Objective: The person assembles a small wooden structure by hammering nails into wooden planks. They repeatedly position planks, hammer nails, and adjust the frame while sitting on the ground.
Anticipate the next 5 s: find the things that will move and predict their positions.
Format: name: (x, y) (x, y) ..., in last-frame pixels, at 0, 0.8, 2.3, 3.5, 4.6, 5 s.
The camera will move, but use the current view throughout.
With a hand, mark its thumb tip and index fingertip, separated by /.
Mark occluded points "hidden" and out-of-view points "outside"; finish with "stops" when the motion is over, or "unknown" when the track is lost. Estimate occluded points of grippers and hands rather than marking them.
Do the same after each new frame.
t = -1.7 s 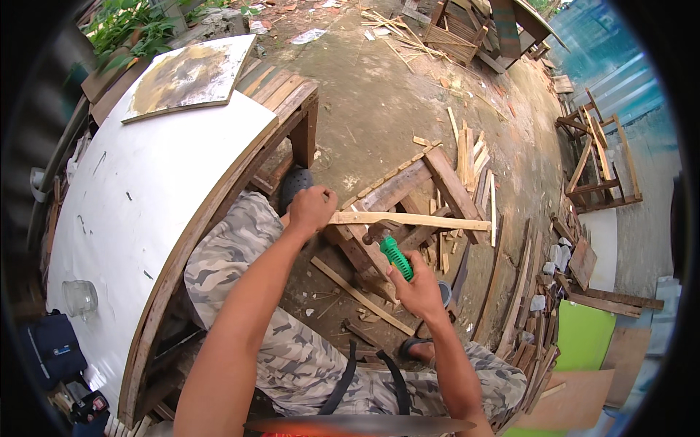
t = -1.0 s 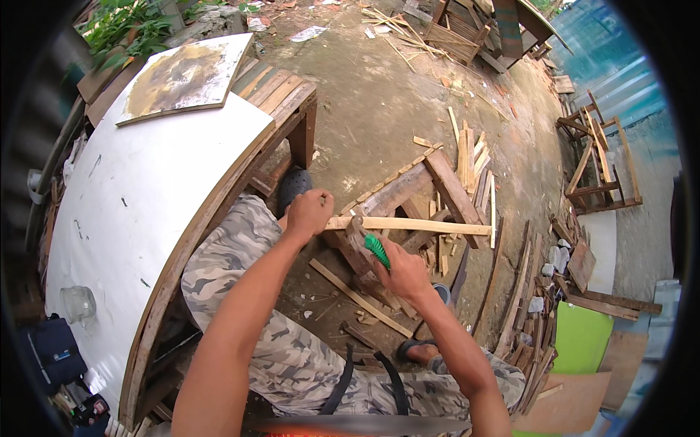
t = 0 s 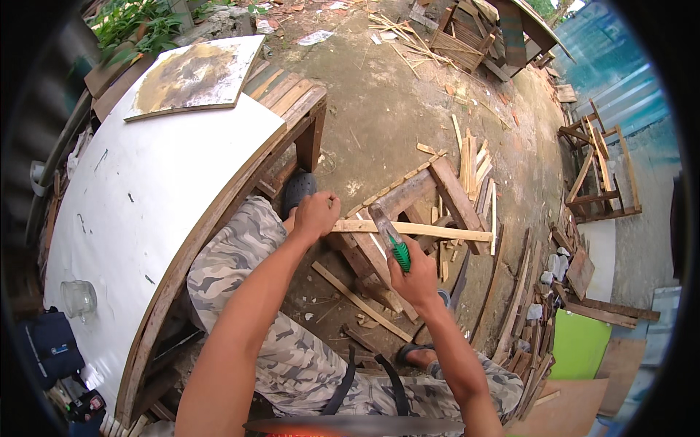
hammer with green handle: (394, 243) (391, 240) (446, 317) (458, 360) (450, 361) (445, 362)
left hand: (337, 200)/(335, 200) (336, 201)/(334, 200) (353, 218)/(335, 204) (438, 228)/(407, 218) (437, 233)/(398, 224) (436, 239)/(402, 223)
right hand: (389, 260)/(398, 242) (386, 260)/(395, 245) (441, 331)/(452, 329) (452, 373)/(463, 372) (444, 374)/(458, 372) (442, 377)/(454, 368)

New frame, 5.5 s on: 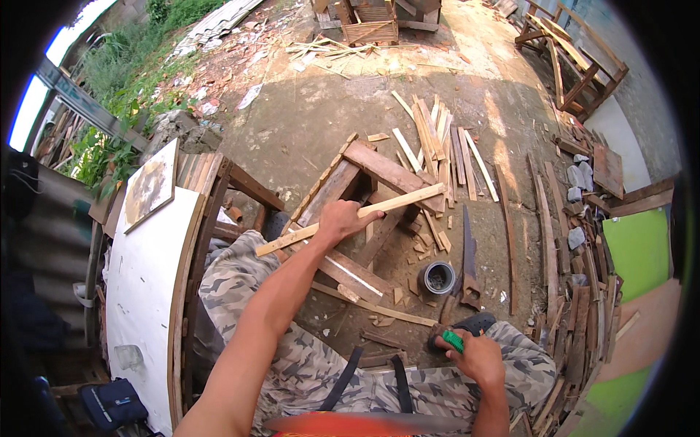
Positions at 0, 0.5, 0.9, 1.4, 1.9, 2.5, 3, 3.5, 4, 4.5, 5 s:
hammer with green handle: (451, 339) (450, 346) (451, 347) (451, 344) (449, 346) (448, 346) (448, 344) (440, 335) (458, 315) (487, 280) (476, 206)
small wooden stool frame with slatted top: (357, 219) (357, 219) (357, 219) (357, 219) (357, 219) (357, 219) (357, 219) (355, 214) (362, 209) (363, 220) (359, 235)
long pale wooden strip: (351, 217) (351, 216) (353, 213) (353, 219) (353, 218) (352, 218) (351, 215) (350, 213) (355, 204) (358, 204) (351, 231)
left hand: (382, 217)/(354, 218) (381, 211)/(353, 218) (389, 207)/(358, 224) (389, 212)/(362, 218) (387, 209)/(362, 216) (366, 191)/(355, 206) (324, 206)/(323, 209) (285, 234)/(316, 232) (301, 220)/(329, 221) (309, 208)/(330, 209) (298, 232)/(324, 238)
right hand: (449, 355)/(464, 341) (451, 364)/(463, 348) (447, 361)/(466, 352) (450, 361)/(460, 339) (448, 362)/(458, 346) (447, 362)/(459, 348) (443, 358)/(458, 351) (439, 353)/(455, 346) (455, 336)/(472, 330) (480, 294)/(496, 298) (461, 213)/(466, 225)

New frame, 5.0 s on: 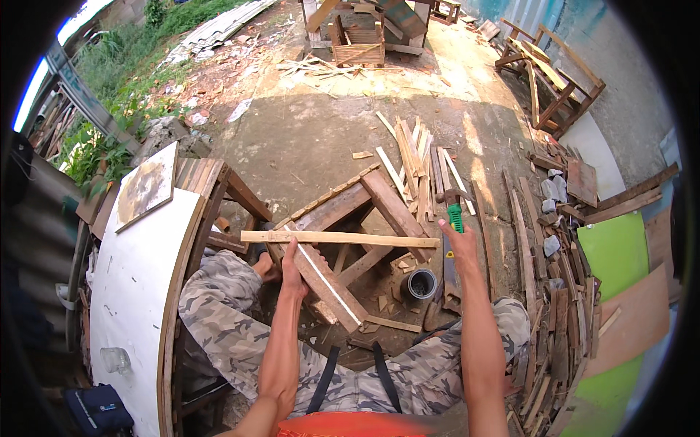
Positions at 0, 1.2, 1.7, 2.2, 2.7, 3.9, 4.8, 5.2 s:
hammer with green handle: (455, 214) (421, 225) (427, 257) (435, 235) (424, 261) (355, 335) (381, 314) (381, 314)
small wooden stool frame with slatted top: (348, 243) (346, 256) (346, 260) (349, 254) (337, 237) (333, 264) (335, 270) (341, 267)
long pale wooden strip: (341, 237) (331, 274) (330, 303) (334, 301) (302, 257) (313, 242) (311, 244) (320, 243)
hand saw with wooden handle: (450, 268) (450, 268) (450, 268) (450, 268) (450, 268) (450, 268) (450, 268) (460, 256)
left hand: (292, 237)/(315, 245) (249, 251)/(282, 248) (265, 247)/(284, 247) (271, 250)/(284, 244) (274, 178)/(286, 185) (356, 181)/(351, 193) (345, 182)/(328, 194) (351, 186)/(334, 199)
right hand: (442, 220)/(447, 231) (412, 220)/(409, 225) (427, 232)/(409, 241) (429, 236)/(420, 236) (428, 242)/(409, 243) (374, 326)/(356, 318) (392, 320)/(395, 323) (432, 306)/(446, 301)

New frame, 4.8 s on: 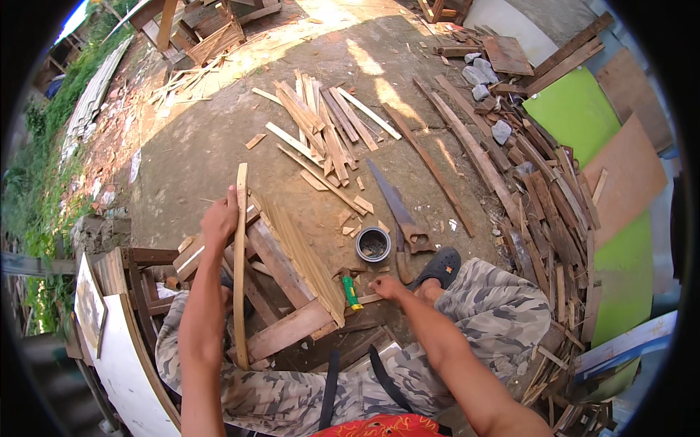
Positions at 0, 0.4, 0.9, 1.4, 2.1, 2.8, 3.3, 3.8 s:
long pale wooden strip: (240, 265) (242, 263) (252, 253) (253, 250) (258, 251) (260, 255) (257, 247) (253, 252)
hand saw with wooden handle: (398, 209) (393, 198) (393, 202) (313, 243) (261, 367) (244, 351) (235, 299) (230, 249)
left hand: (233, 187)/(230, 205) (237, 190)/(234, 208) (261, 180)/(251, 196) (248, 186)/(246, 203) (241, 194)/(244, 204) (253, 188)/(251, 198) (257, 184)/(259, 186) (255, 184)/(253, 187)
right hand: (368, 285)/(374, 285) (402, 249)/(415, 237) (404, 224)/(413, 232) (355, 253)/(371, 257) (325, 308)/(344, 292) (331, 303)/(345, 293) (342, 282)/(346, 297) (322, 283)/(333, 297)

